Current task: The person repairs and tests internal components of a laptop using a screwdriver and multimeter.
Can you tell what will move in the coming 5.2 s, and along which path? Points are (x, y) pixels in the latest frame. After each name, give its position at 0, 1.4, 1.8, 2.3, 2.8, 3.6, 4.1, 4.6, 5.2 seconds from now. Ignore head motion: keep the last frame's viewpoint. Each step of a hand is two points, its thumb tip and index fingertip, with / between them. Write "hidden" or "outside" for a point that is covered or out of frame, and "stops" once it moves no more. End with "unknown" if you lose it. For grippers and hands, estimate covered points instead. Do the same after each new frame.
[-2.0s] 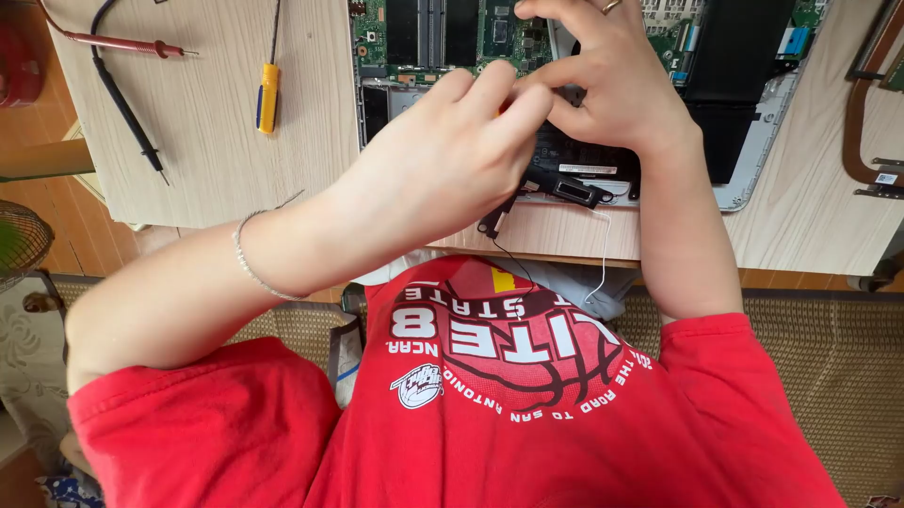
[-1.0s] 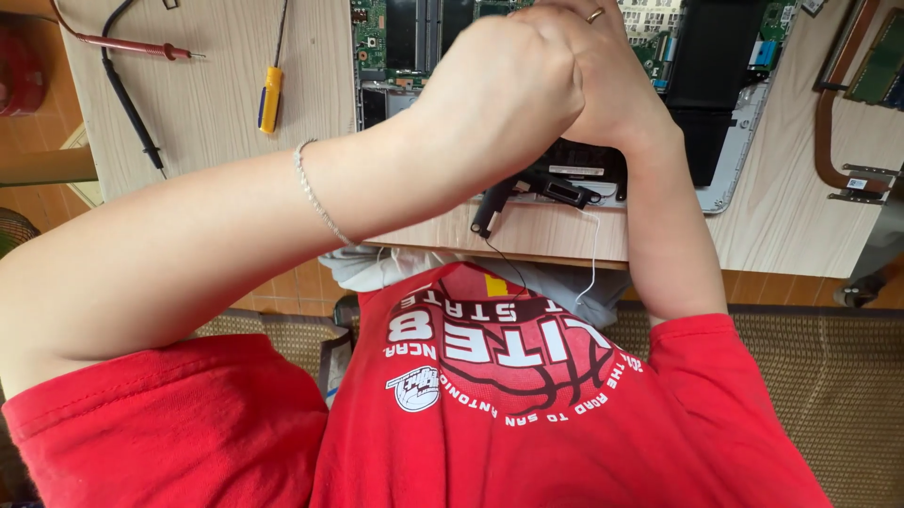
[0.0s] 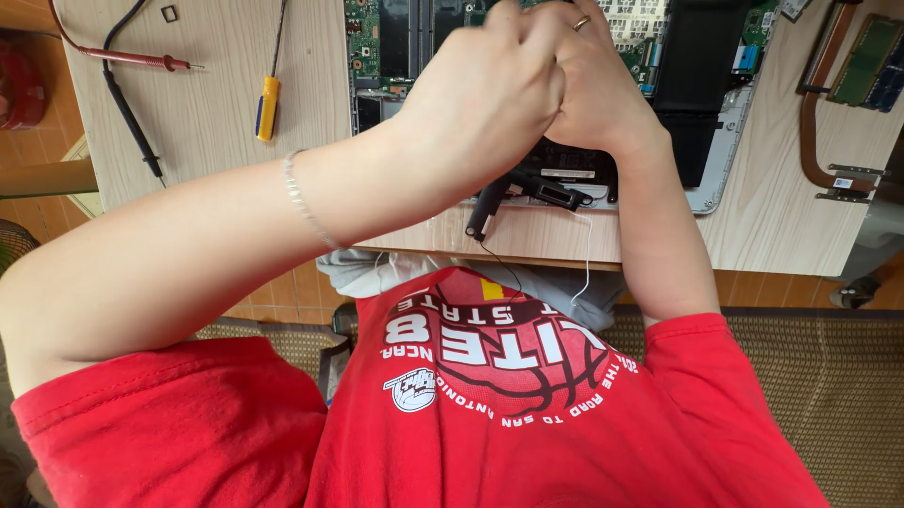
yellow and red screwdriver: hidden hidden hidden hidden (486, 31) outside outside outside (333, 9)
left hand: (510, 94)/(508, 86) (528, 123)/(533, 100) (517, 125)/(519, 108) (481, 88)/(441, 95) (473, 7)/(434, 31) outside outside outside (346, 16)/outside
right hand: (526, 101)/(520, 47) (529, 103)/(517, 73) (532, 108)/(532, 91) (538, 96)/(518, 101) (532, 99)/(514, 73) (534, 100)/(535, 81) (536, 82)/(522, 66) (541, 77)/(525, 76) (487, 127)/(490, 117)

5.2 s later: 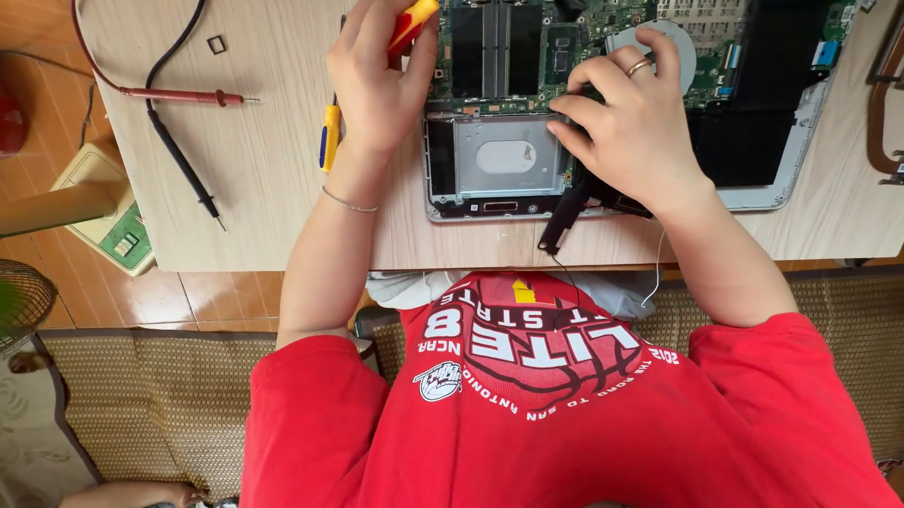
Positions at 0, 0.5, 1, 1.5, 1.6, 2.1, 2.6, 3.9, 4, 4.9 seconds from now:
yellow and red screwdriver: (417, 17) (412, 16) (415, 5) outside outside outside outside outside outside outside
metal drive bracket: (507, 155) (508, 154) (611, 45) (812, 65) (825, 87) (831, 171) (879, 152) outside stops
narrow green circuit board: (580, 133) (580, 133) (580, 133) (580, 133) (580, 133) (580, 133) (580, 133) (580, 133) (580, 133) (846, 23)
left hand: (427, 23)/outside (427, 21)/outside (431, 7)/outside outside outside outside outside outside outside (446, 3)/outside
right hand: (563, 126)/(567, 115) (563, 117)/(570, 116) (702, 40)/(705, 33) (895, 98)/(899, 93) outside outside/(903, 190) outside (625, 110)/(619, 92) (612, 112)/(594, 93) (835, 33)/(846, 19)

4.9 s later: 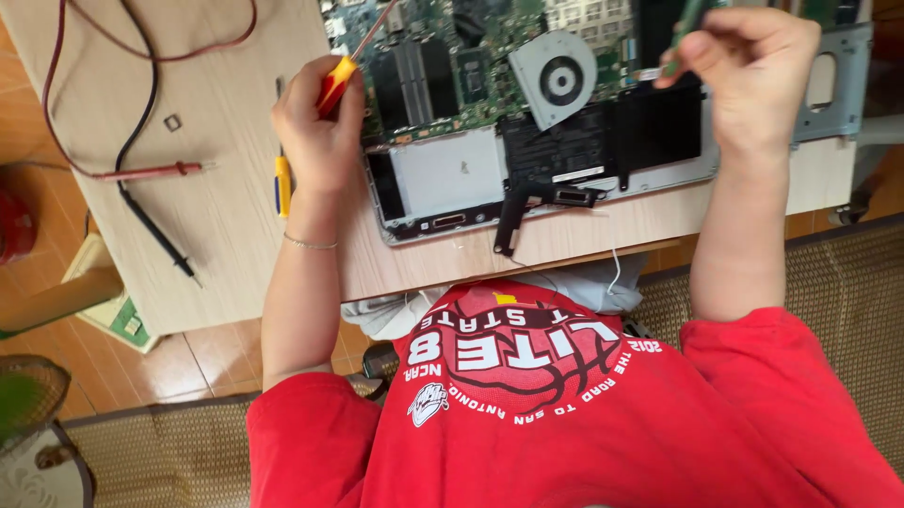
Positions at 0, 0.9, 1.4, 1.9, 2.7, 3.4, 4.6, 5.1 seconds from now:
yellow and red screwdriver: (342, 73) (327, 75) (340, 80) (346, 83) (324, 72) stops
narrow green circuit board: (684, 31) (734, 43) (758, 8) stops
silver laptop cooling fan: (555, 78) (555, 78) (555, 78) (555, 78) (542, 85) (521, 92) (572, 104) (572, 104)
left hand: (354, 77)/(341, 63) (339, 74)/(329, 72) (353, 82)/(340, 74) (358, 84)/(344, 71) (338, 70)/(323, 64) stops
right hand: (681, 39)/(692, 26) (754, 39)/(758, 23) (547, 173)/(556, 143) (545, 209)/(541, 190) (533, 150)/(531, 41) (499, 165)/(491, 77) outside unknown

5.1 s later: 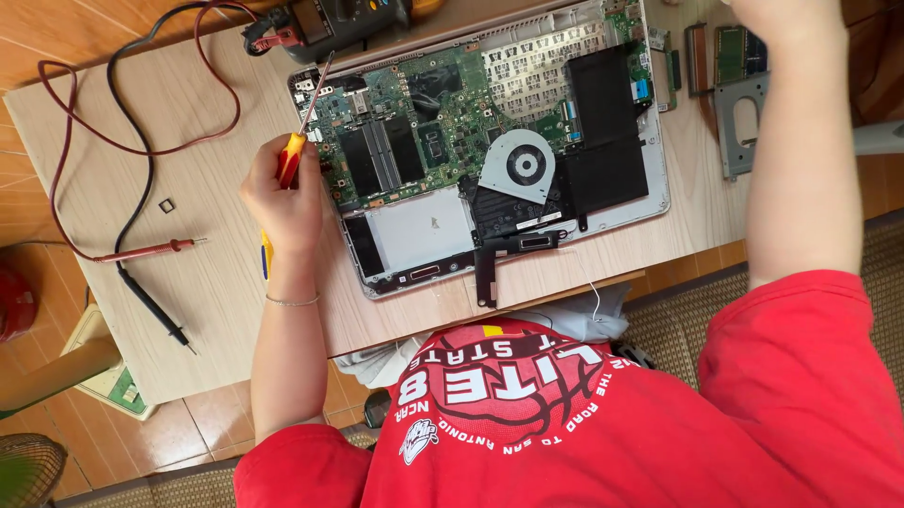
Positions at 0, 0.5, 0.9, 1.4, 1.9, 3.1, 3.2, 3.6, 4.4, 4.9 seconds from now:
yellow and red screwdriver: (294, 147) (296, 149) (291, 151) (294, 154) (194, 151) hidden hidden (273, 225) stops
gray and yellow clamp multimeter with leads: (346, 20) (346, 20) (346, 20) (346, 20) (346, 20) outside outside outside (473, 111) (461, 140)
left hand: (308, 144)/(298, 142) (309, 147)/(297, 146) (305, 149)/(292, 147) (305, 151)/(294, 149) (211, 159)/(199, 143) (330, 26)/outside (326, 37)/outside (316, 29)/outside (413, 150)/(391, 131) (458, 174)/(452, 137)

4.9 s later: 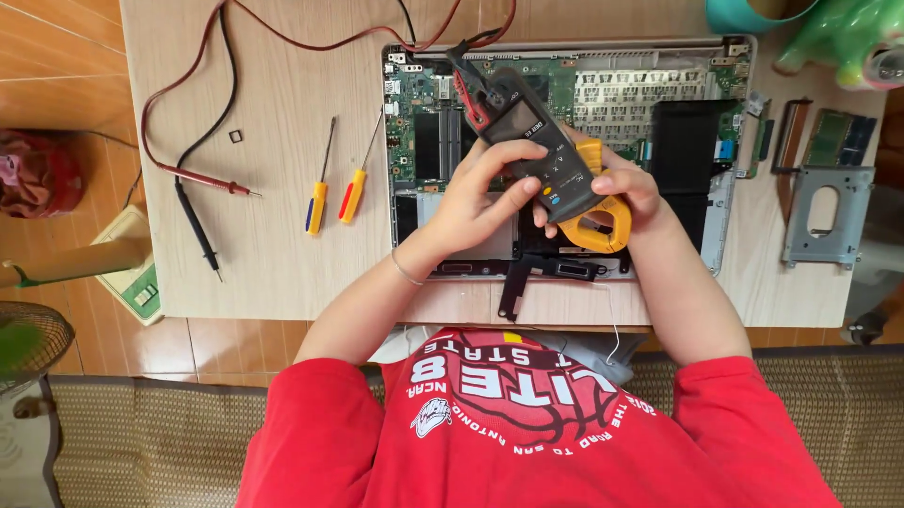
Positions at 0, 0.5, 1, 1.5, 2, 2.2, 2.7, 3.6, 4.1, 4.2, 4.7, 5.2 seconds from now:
gray and yellow clamp multimeter with leads: (545, 155) (547, 160) (552, 162) (548, 160) (546, 160) (544, 159) (542, 160) (529, 151) (553, 135) (555, 138) (544, 129) (557, 148)
left hand: (530, 185)/(536, 150) (523, 181)/(541, 165) (523, 186)/(532, 152) (523, 170)/(524, 155) (523, 164)/(514, 154) (522, 163)/(511, 157) (521, 162)/(509, 160) (523, 168)/(502, 144) (532, 166)/(499, 129) (529, 166)/(507, 149) (526, 137)/(516, 139) (605, 462)/(633, 441)
right hand: (601, 183)/(532, 132) (592, 188)/(535, 160) (603, 181)/(540, 161) (591, 183)/(529, 157) (588, 179)/(527, 156) (586, 177)/(527, 157) (585, 179)/(527, 158) (558, 201)/(523, 139) (568, 192)/(544, 121) (571, 189)/(555, 119) (549, 188)/(565, 104) (607, 166)/(534, 151)

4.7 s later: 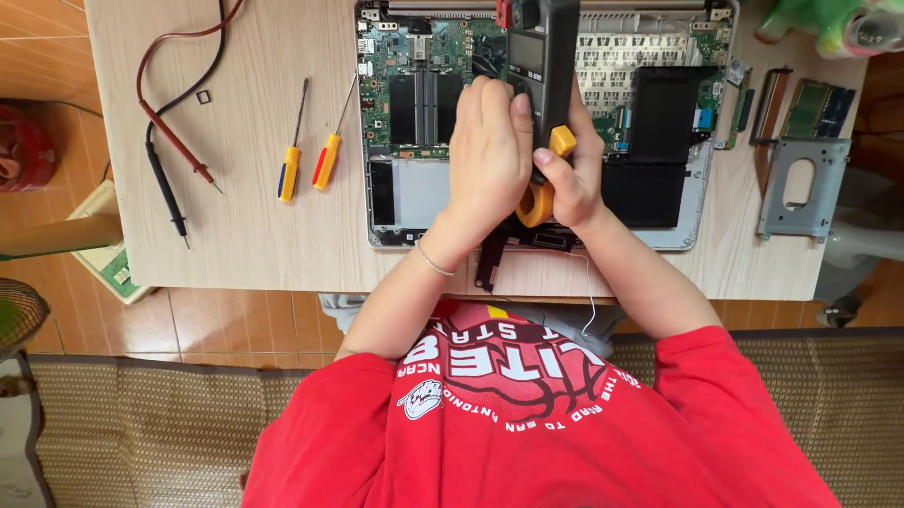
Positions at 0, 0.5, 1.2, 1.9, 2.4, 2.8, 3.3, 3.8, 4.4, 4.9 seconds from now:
gray and yellow clamp multimeter with leads: (541, 92) (554, 114) (569, 105) (544, 134) (538, 59) (575, 12) outside outside outside outside
left hand: (522, 99)/(511, 101) (597, 428)/(626, 406) outside/(645, 507) (476, 91)/(495, 93) (461, 69)/(459, 53) (474, 76)/outside (418, 19)/outside (420, 22)/outside (421, 27)/outside (423, 25)/outside
right hand: (544, 155)/(563, 66) (606, 131)/(530, 117) (631, 123)/(547, 114) (614, 145)/(527, 132) (695, 75)/(618, 34) (681, 16)/outside outside outside outside outside

